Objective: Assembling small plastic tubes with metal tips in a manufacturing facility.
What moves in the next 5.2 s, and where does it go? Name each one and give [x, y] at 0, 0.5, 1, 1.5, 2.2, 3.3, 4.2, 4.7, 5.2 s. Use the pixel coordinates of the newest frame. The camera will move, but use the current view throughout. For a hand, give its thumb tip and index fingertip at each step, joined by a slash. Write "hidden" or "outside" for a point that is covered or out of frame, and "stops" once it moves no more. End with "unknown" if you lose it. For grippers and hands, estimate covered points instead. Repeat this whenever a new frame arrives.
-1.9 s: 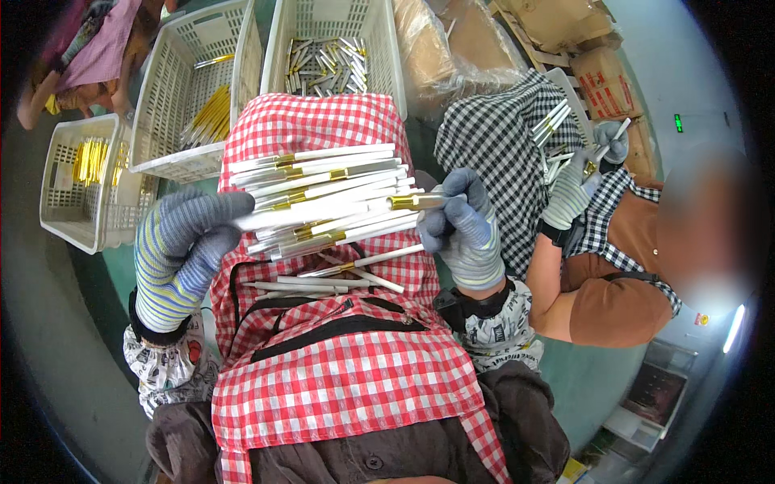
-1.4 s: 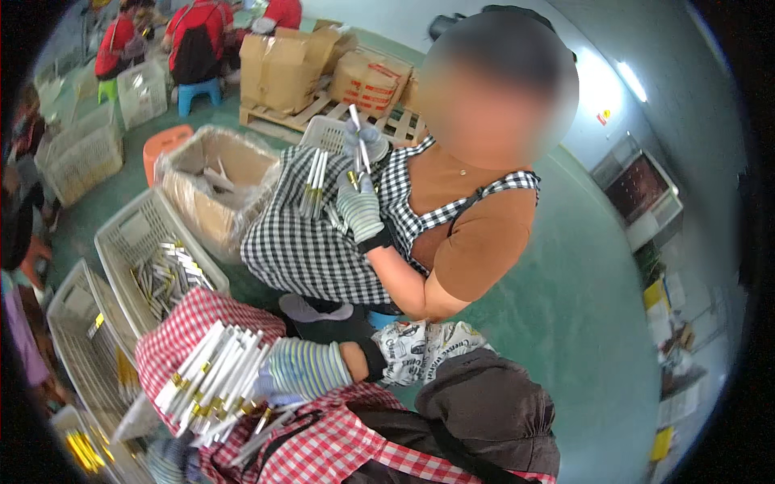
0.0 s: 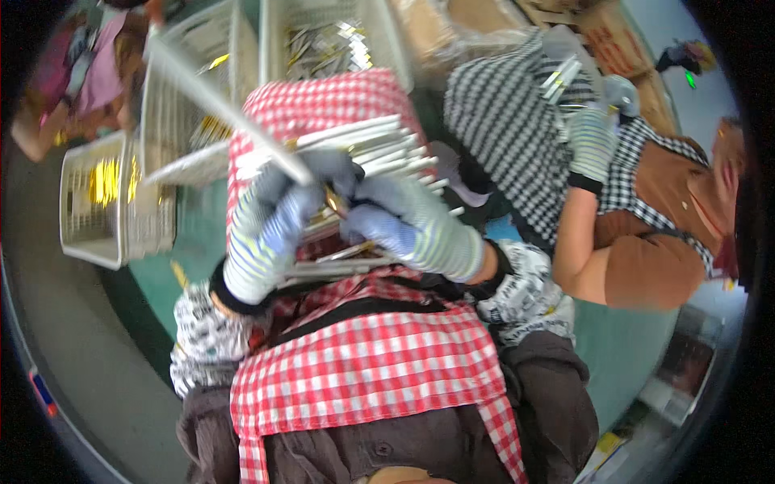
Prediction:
bundle of white tubes with gold tips: [363, 157] [363, 157] [363, 157] [308, 177] [279, 192] [293, 178] [293, 147] [358, 147] [346, 142]
white plastic tube: [230, 111] [312, 158] [318, 156] [307, 160] [401, 71] hidden hidden hidden hidden
gold tip with clear cap: [335, 202] [358, 145] [361, 143] [353, 147] [546, 87] hidden hidden hidden hidden
white tube with gold tip: [339, 255] [365, 243] [341, 238] [342, 243] [342, 243] [342, 243] hidden hidden hidden
left hand: [301, 200]/[320, 154] [298, 182]/[304, 159] [314, 179]/[320, 156] [270, 214]/[283, 183] [224, 203]/[230, 172] [344, 262]/[371, 235] [322, 214]/[329, 155] [311, 205]/[318, 115] [267, 192]/[301, 105]
right hand: [356, 219]/[347, 206] [429, 227]/[425, 213] [404, 229]/[401, 212] [386, 160]/[383, 137] [593, 107]/[587, 78] [357, 204]/[314, 137] [320, 170]/[273, 130] [329, 191]/[323, 159] [310, 142]/[282, 139]

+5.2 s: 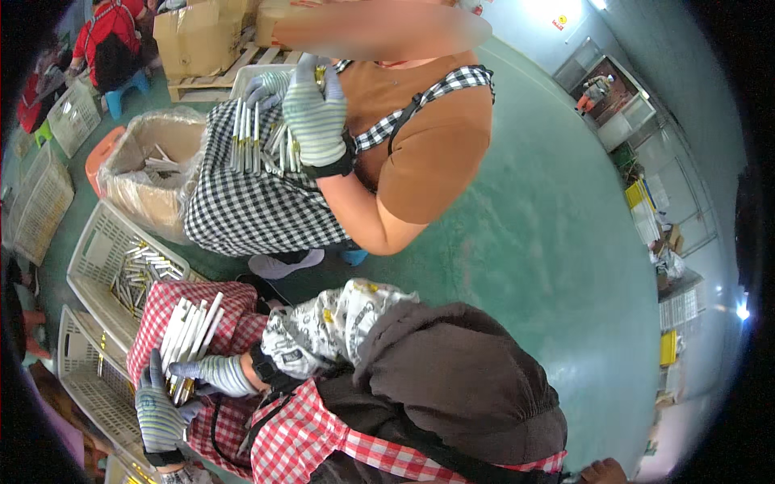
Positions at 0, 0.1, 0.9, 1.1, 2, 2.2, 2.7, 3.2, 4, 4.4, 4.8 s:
bundle of white tubes with gold tips: [188, 342] [183, 341] [104, 321] [96, 370] [137, 300] [137, 250] [155, 210] [230, 145] [238, 140] [244, 155] [232, 121]
left hand: [195, 412]/[149, 351] [196, 411]/[149, 352] [126, 339]/[111, 314] [392, 46]/[371, 26] [205, 241]/[158, 210] [163, 318]/[113, 277] [168, 294]/[138, 233] [233, 205]/[215, 161] [246, 197]/[225, 153] [240, 189]/[209, 144] [213, 186]/[192, 140]
right hand: [171, 368]/[166, 377] [166, 368]/[157, 371] [148, 322]/[138, 305] [147, 325]/[139, 307] [163, 297]/[150, 284] [144, 288]/[132, 278] [149, 228]/[143, 236] [220, 142]/[206, 152] [251, 156]/[231, 139] [288, 121]/[272, 129] [473, 3]/outside

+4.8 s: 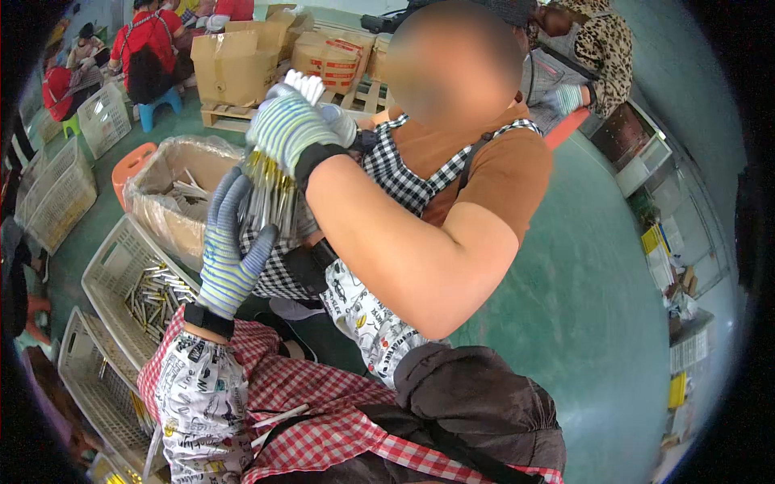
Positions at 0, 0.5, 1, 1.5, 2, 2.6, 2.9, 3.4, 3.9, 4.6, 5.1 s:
bundle of white tubes with gold tips: [279, 163] [310, 114] hidden hidden hidden hidden hidden hidden hidden hidden hidden
bunch of plain white tubes: [279, 423] [279, 423] [271, 416] [271, 419] [272, 422] [246, 410] [209, 382] [160, 371] [135, 358] [117, 278] [116, 347]
left hand: [259, 228]/[243, 180] [224, 377]/[222, 356] [280, 448]/[277, 425] [279, 444]/[270, 419] [272, 446]/[263, 425] [242, 434]/[235, 414] [204, 412]/[197, 388] [143, 400]/[152, 398] [127, 386]/[140, 375] [104, 343]/[106, 335] [140, 370]/[137, 349]
right hand: [513, 66]/[492, 56] [322, 151]/[300, 150] [299, 410]/[285, 410] [286, 415]/[273, 412] [288, 415]/[269, 416] [276, 395]/[252, 394] [233, 368]/[225, 370] [204, 348]/[195, 347] [153, 356]/[154, 360] [113, 284]/[113, 301] [149, 363]/[133, 363]

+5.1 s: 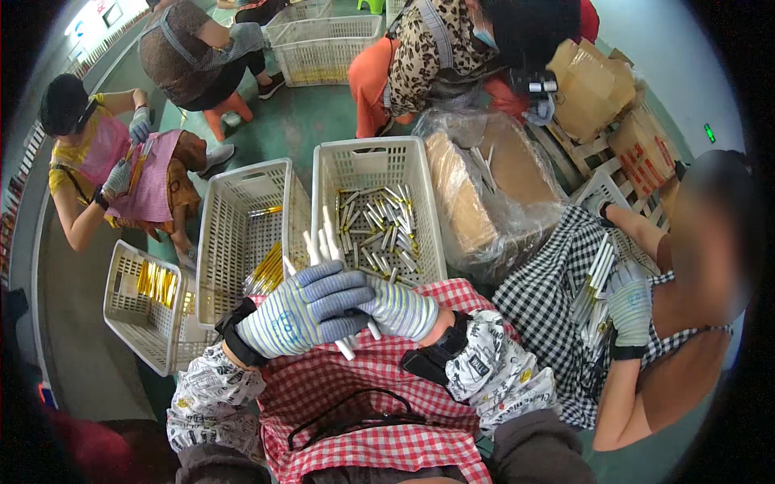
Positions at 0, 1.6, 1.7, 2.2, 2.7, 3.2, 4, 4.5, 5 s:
bunch of plain white tubes: [329, 278] [253, 248] [255, 244] [233, 243] [237, 242] [250, 249] [295, 282] [333, 380] [391, 388]
left hand: [345, 331]/[367, 320] [239, 229]/[257, 220] [239, 229]/[257, 219] [236, 238]/[252, 241] [249, 243]/[262, 243] [256, 237]/[269, 249] [300, 282]/[317, 272] [342, 409]/[346, 382] [388, 403]/[388, 374]
right hand: [345, 311]/[329, 299] [356, 229]/[353, 238] [368, 230]/[365, 236] [397, 307]/[378, 281] [371, 310]/[356, 304] [387, 284]/[381, 281] [398, 423]/[390, 402] [377, 427]/[375, 391] [395, 431]/[392, 412]

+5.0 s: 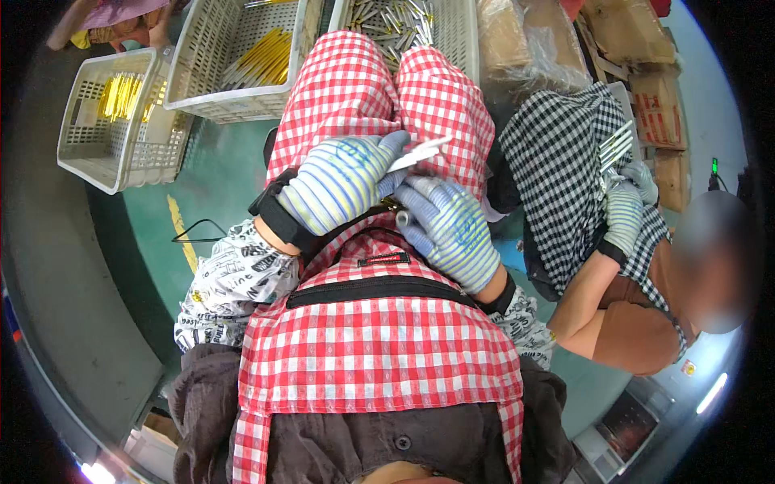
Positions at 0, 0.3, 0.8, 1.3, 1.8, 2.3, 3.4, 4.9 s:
bunch of plain white tubes: [406, 157] [406, 148] [416, 144] [419, 142] [406, 147] [400, 151] [384, 166] [384, 166]
white plastic tube: hidden hidden [389, 174] [408, 175] [394, 192] [354, 194] [361, 137] [342, 144]
gold tip with clear cap: [403, 219] [425, 237] [454, 183] [463, 189] [454, 219] [423, 224] [433, 134] [431, 138]
gold tip with clear cap: hidden hidden hidden hidden hidden hidden [372, 239] [421, 234]
left hand: [400, 176]/[407, 136] [401, 165]/[406, 122] [393, 198]/[400, 158] [410, 191]/[427, 160] [384, 194]/[400, 172] [371, 210]/[393, 188] [348, 149]/[367, 114] [315, 229]/[337, 199]
right hand: [398, 226]/[399, 195] [419, 237]/[421, 212] [487, 180]/[478, 169] [489, 190]/[492, 176] [462, 224]/[481, 215] [439, 226]/[435, 233] [396, 237]/[398, 223] [426, 240]/[448, 225]

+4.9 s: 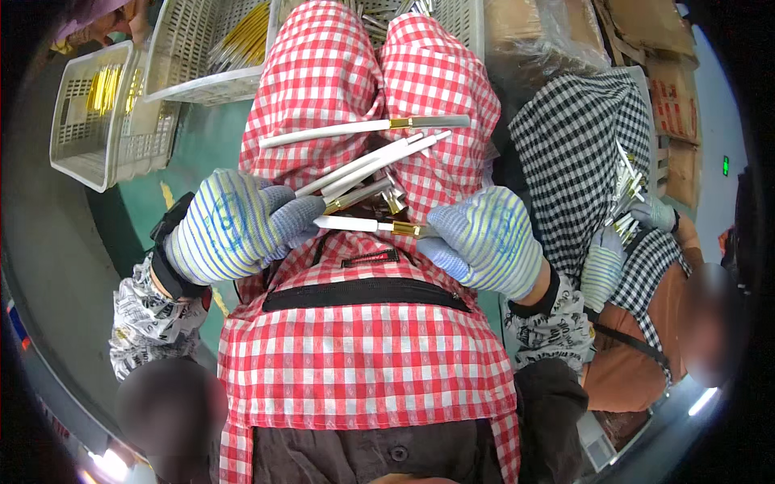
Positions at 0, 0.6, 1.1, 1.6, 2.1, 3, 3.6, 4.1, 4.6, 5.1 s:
white plastic tube: [339, 223] [344, 87] [357, 120] [339, 120] stops
gold tip with clear cap: [414, 230] [430, 85] [443, 120] stops
white plastic tube: hidden hidden hidden [378, 198] [345, 221] [351, 240] [351, 252] [350, 264] [374, 202] [367, 155]
gold tip with clear cap: hidden hidden hidden [438, 211] [394, 217] [426, 242] [413, 253] [404, 264] [444, 206] [446, 154]
left hand: [296, 233]/[319, 201] [310, 109]/[339, 74] [330, 146]/[348, 112] [331, 211]/[360, 176] [296, 234]/[317, 200] [298, 246]/[328, 209] [302, 259]/[324, 228] [299, 274]/[320, 241] [320, 223]/[348, 176] [327, 183]/[350, 160]
right hand: [416, 246]/[442, 229] [426, 207]/[432, 179] [394, 222]/[394, 189] [457, 222]/[460, 208] [396, 250]/[385, 237] [430, 253]/[435, 225] [409, 267]/[418, 245] [404, 275]/[408, 266] [458, 210]/[468, 192] [403, 231]/[393, 208]

